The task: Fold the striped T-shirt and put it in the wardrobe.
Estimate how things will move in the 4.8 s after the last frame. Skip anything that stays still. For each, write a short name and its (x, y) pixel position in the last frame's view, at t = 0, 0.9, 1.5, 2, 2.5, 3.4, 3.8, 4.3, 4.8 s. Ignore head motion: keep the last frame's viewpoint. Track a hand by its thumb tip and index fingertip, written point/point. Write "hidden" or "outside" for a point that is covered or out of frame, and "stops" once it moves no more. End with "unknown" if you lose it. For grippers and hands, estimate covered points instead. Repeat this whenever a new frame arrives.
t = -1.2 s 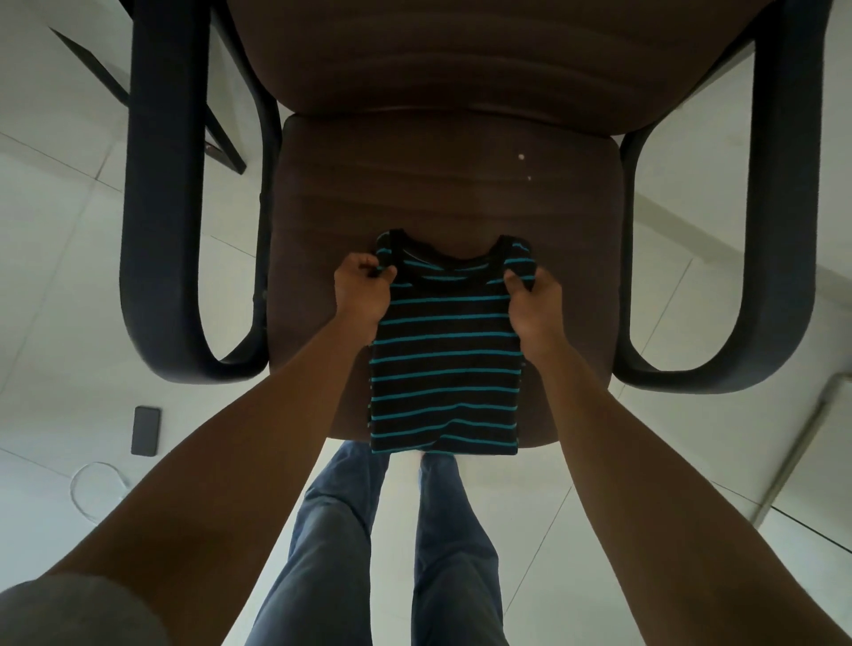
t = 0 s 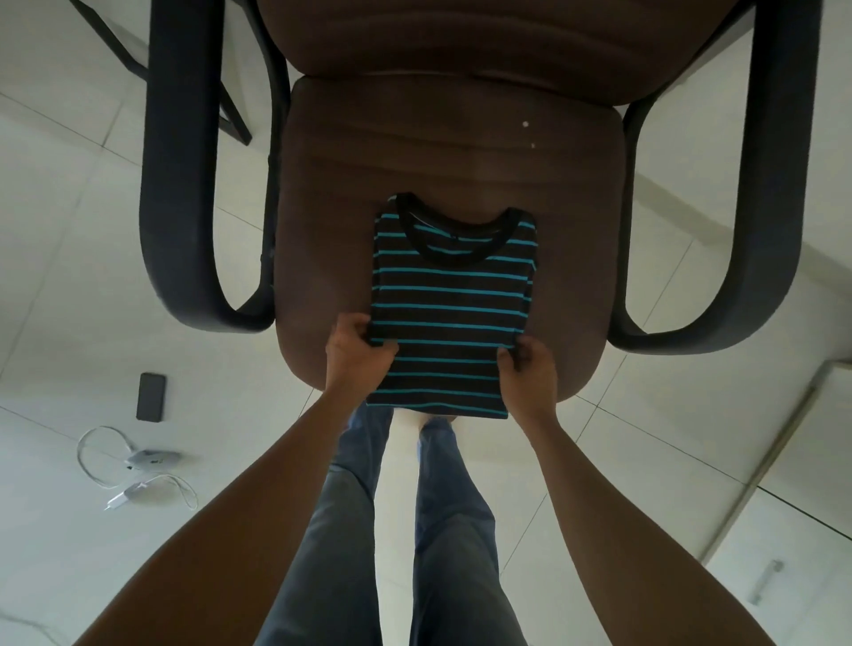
black and teal striped T-shirt: (450, 314) (464, 361) outside outside hidden hidden hidden hidden hidden
left hand: (393, 342)/(374, 322) (437, 338)/(452, 296) outside outside unknown
right hand: (501, 344)/(508, 343) (505, 352)/(514, 331) outside outside unknown

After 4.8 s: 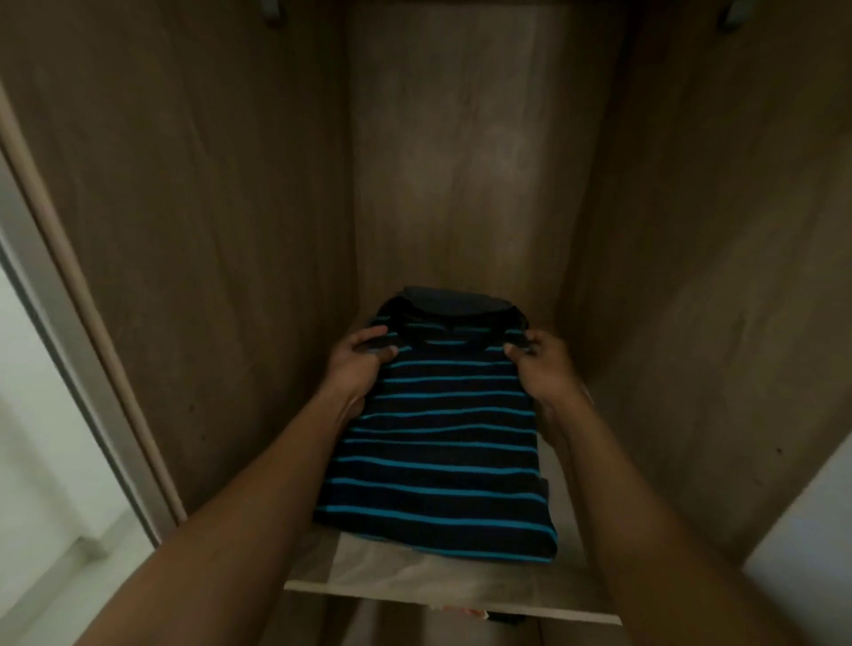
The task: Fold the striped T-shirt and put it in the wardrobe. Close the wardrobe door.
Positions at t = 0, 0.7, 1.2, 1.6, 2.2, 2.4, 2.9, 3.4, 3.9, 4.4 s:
black and teal striped T-shirt: (446, 426) (430, 443) (430, 443) (430, 443) (430, 443) (430, 443) (430, 443) hidden hidden hidden
white wardrobe door: (809, 559) (809, 559) (809, 559) (809, 559) (809, 559) outside outside (592, 275) (545, 219) (575, 238)
left hand: (400, 354)/(393, 332) (423, 438)/(415, 398) (427, 442)/(410, 414) (416, 519)/(381, 432) unknown
right hand: (503, 349)/(509, 341) (453, 444)/(471, 410) (455, 442)/(473, 408) (536, 524)/(560, 435) unknown

